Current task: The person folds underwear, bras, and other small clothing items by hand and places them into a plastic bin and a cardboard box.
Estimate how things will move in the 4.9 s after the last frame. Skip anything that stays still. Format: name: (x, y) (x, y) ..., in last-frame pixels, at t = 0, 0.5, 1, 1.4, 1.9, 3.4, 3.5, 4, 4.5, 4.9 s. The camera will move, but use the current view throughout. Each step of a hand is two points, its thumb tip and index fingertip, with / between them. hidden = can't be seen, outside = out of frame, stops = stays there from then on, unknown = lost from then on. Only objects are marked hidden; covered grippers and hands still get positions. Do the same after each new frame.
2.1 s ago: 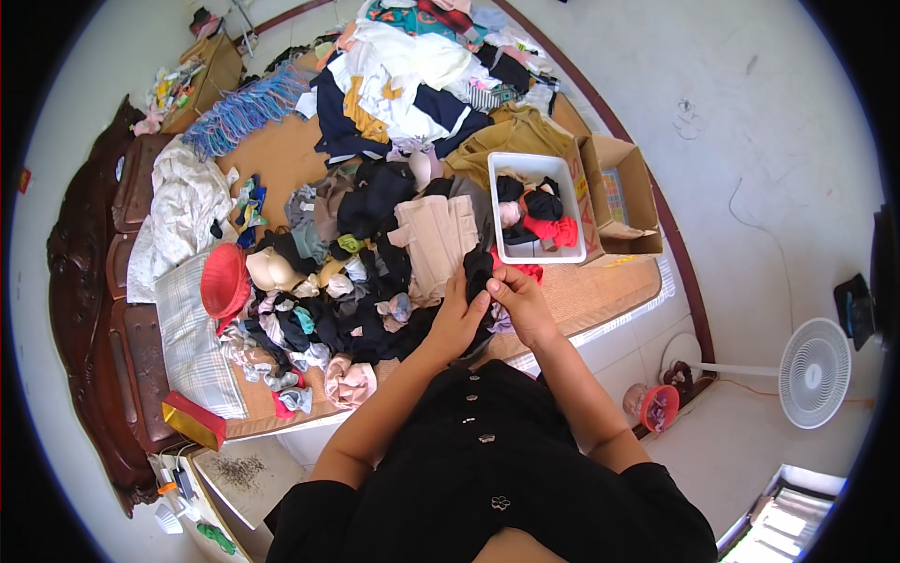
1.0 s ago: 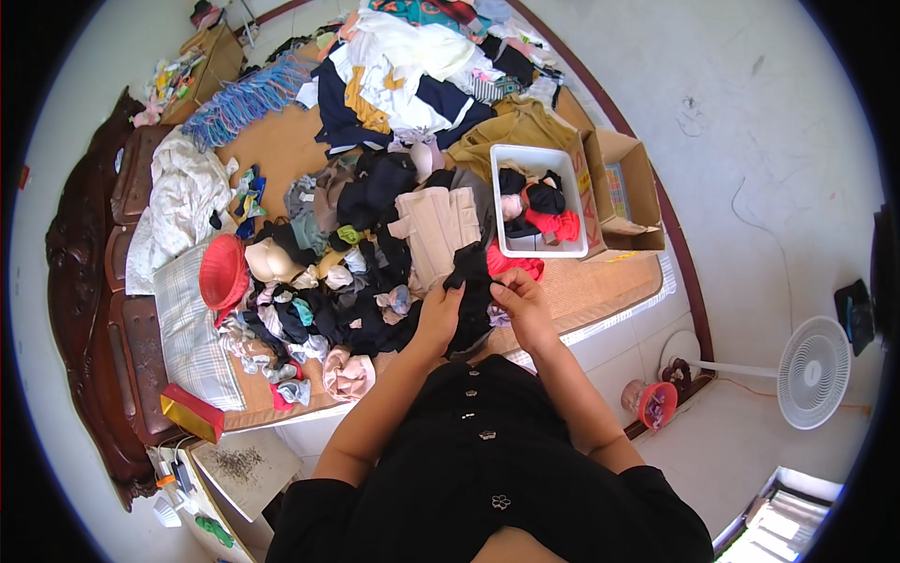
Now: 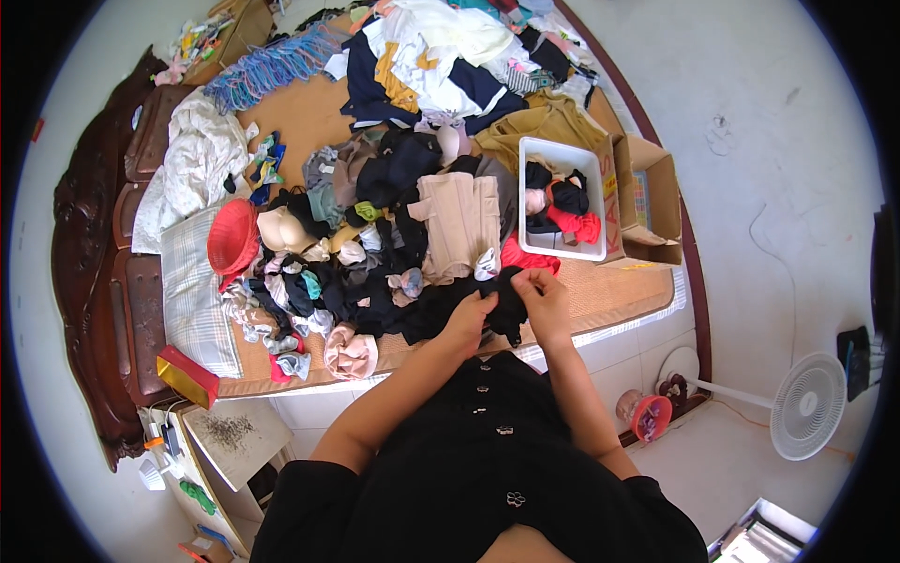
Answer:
black bra: (503, 303) (496, 297) (507, 316) (598, 212) (571, 196) stops
black lace garment: (409, 232) (409, 232) (409, 232) (409, 232) (421, 231) (409, 272) (413, 268) (406, 262) (464, 282) (481, 267)
left hand: (500, 292)/(510, 291) (487, 293)/(502, 282) (489, 292)/(505, 296) (432, 259)/(426, 251) (414, 242)/(421, 239) (391, 245)/(394, 211) (385, 236)/(379, 192) (360, 233)/(356, 205) (463, 293)/(466, 266) (463, 285)/(455, 251)
right hand: (516, 283)/(521, 272) (517, 275)/(501, 278) (522, 283)/(510, 286) (586, 225)/(590, 217) (513, 312)/(511, 309) (435, 275)/(433, 255) (440, 272)/(442, 256) (449, 254)/(449, 249) (457, 285)/(457, 274) (469, 278)/(473, 256)

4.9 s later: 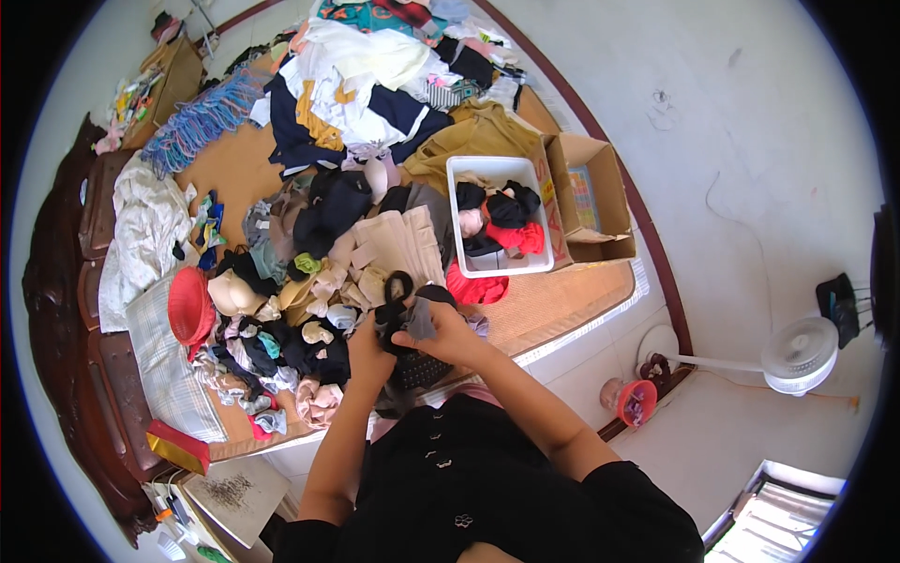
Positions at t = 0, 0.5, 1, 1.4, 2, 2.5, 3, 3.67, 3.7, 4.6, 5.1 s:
black lace garment: (411, 321) (371, 323) (348, 335) stops
cardboard box with colorful chart: (589, 193) (588, 195) (594, 168) (524, 87) (472, 112) stops
large cardboard box with red letters: (553, 211) (553, 211) (553, 211) (553, 211) (587, 210) (589, 293) (576, 309) (551, 314) (549, 314) (558, 321) (558, 321)
white plastic bin: (499, 215) (499, 215) (499, 215) (499, 215) (496, 218) (501, 221) (554, 224) (550, 215) stops
mustard yellow garment: (471, 139) (471, 139) (471, 139) (471, 139) (471, 139) (471, 139) (471, 139) (484, 168) (483, 167) (421, 344) (456, 334)
left hand: (401, 336)/(387, 304) (356, 354)/(335, 346) (444, 338)/(438, 324) (474, 310)/(468, 295) (460, 288)/(446, 280) (463, 281)/(464, 274) (503, 209)/(496, 212) (463, 208)/(465, 208) (460, 208)/(463, 207) (346, 384)/(351, 387) (434, 378)/(426, 376)
right hand: (399, 337)/(401, 310) (589, 238)/(585, 246) (608, 223)/(613, 219) (593, 133)/(591, 127) (564, 271)/(572, 277) (538, 343)/(542, 348) (511, 317)/(516, 331) (465, 325)/(476, 340) (463, 325)/(474, 340) (475, 293)/(478, 287) (385, 419)/(401, 404)

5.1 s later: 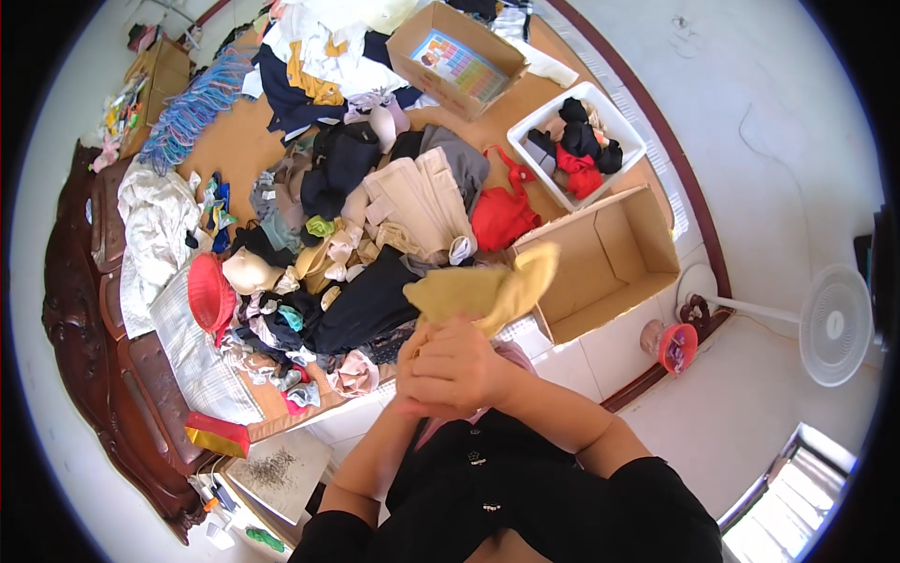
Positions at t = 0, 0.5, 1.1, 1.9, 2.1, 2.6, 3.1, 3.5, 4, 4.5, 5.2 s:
black lace garment: (366, 303) (366, 303) (366, 303) (397, 303) (396, 308) (279, 323) (426, 340) (460, 353) (395, 374) (437, 350) (459, 366)
mustard yellow garment: (478, 296) (462, 390) (624, 279) (580, 250) stops
left hand: (458, 347)/(450, 343) (409, 333)/(425, 353) (569, 338)/(569, 302) (388, 283)/(377, 283) (360, 292)/(349, 302) (282, 461)/(268, 435) (352, 352)/(332, 339) (372, 334)/(362, 320) (368, 409)/(375, 402) (435, 400)/(394, 356) (458, 375)/(451, 357)
right hand: (402, 402)/(419, 383) (476, 425)/(507, 346) (638, 260)/(636, 255) (526, 311)/(525, 301) (499, 330)/(499, 318) (387, 359)/(400, 286) (431, 350)/(434, 337) (496, 375)/(470, 335) (417, 405)/(417, 358) (447, 338)/(446, 314) (468, 386)/(470, 311)

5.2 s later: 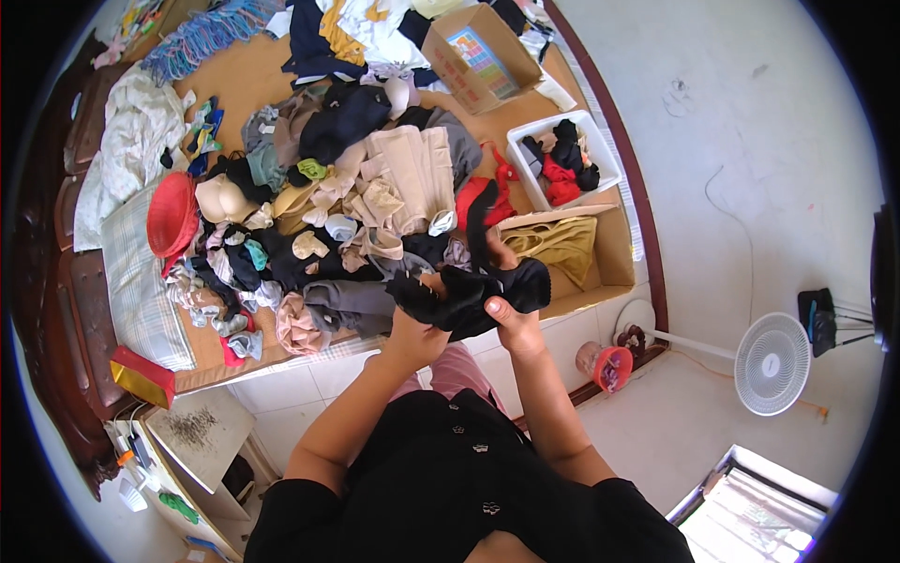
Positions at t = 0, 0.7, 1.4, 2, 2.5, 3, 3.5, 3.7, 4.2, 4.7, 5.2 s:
black lace garment: (471, 291) (503, 293) (619, 290) (560, 246) stops
gray garment: (352, 305) (352, 305) (352, 305) (352, 305) (373, 296) (388, 260) (411, 299) (386, 295) (418, 273) (431, 306) (448, 288)
left hand: (459, 308)/(456, 288) (480, 303)/(483, 263) (525, 323)/(529, 297) (489, 302)/(489, 299) (419, 312)/(414, 300) (373, 295)/(374, 273) (295, 281)/(284, 260) (281, 277)/(265, 255) (369, 259)/(360, 239) (415, 274)/(405, 244) (403, 274)/(386, 230)
right hand: (488, 302)/(485, 246) (498, 332)/(525, 272) (651, 276)/(637, 269) (553, 263)/(548, 269) (501, 285)/(499, 279) (414, 320)/(416, 288) (493, 277)/(494, 264) (533, 281)/(542, 272) (443, 298)/(461, 236) (452, 299)/(469, 279) (488, 298)/(510, 284)

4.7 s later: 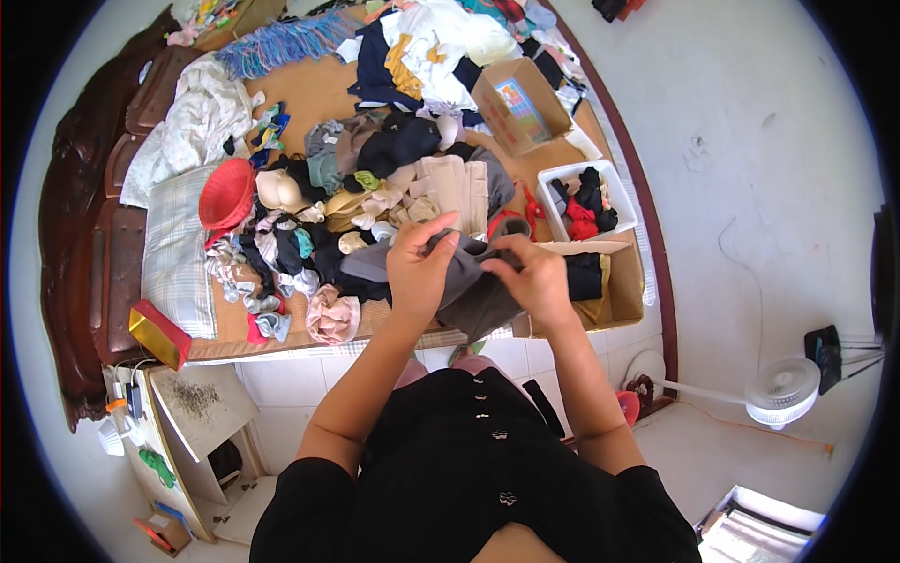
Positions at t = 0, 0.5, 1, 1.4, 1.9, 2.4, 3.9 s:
gray garment: (464, 281) (481, 269) (532, 256) (481, 258) (495, 272) (549, 296) (474, 252)
left hand: (459, 239)/(455, 215) (444, 255)/(439, 212) (420, 243)/(419, 230) (480, 261)/(473, 249) (444, 248)/(443, 202) (502, 282)/(523, 219) (431, 223)/(421, 213)
right hand: (484, 267)/(499, 254) (513, 255)/(531, 247) (577, 240)/(590, 234) (512, 256)/(520, 243) (550, 243)/(560, 240) (642, 298)/(615, 280) (518, 223)/(531, 248)

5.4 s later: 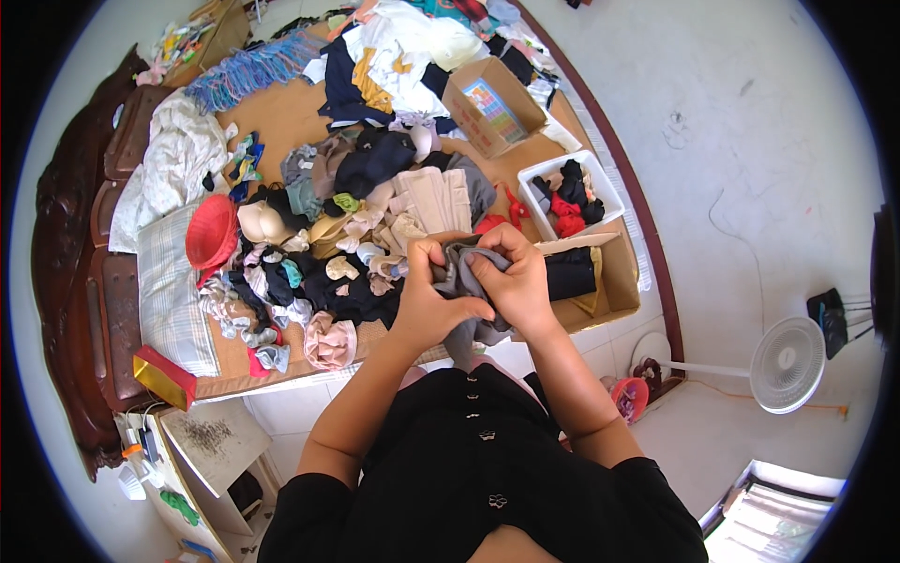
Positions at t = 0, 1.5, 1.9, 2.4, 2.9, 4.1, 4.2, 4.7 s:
gray garment: (471, 293) (577, 294) (565, 292) stops
beige shapewear shorts: (432, 201) (432, 201) (432, 201) (436, 208) (400, 241) (405, 229) (393, 225) (393, 246)
left hand: (491, 298)/(442, 259) (544, 312)/(529, 310) (456, 276)/(456, 264) (411, 248)/(411, 247) (402, 272)/(415, 264) (374, 168)/(413, 169) (357, 146)/(419, 148) (323, 152)/(362, 158)
right hand: (470, 260)/(479, 252) (598, 280)/(596, 283) (562, 305)/(571, 303) (541, 307)/(545, 299) (429, 243)/(409, 257) (457, 272)/(448, 275) (456, 242)/(434, 243) (472, 226)/(440, 232)

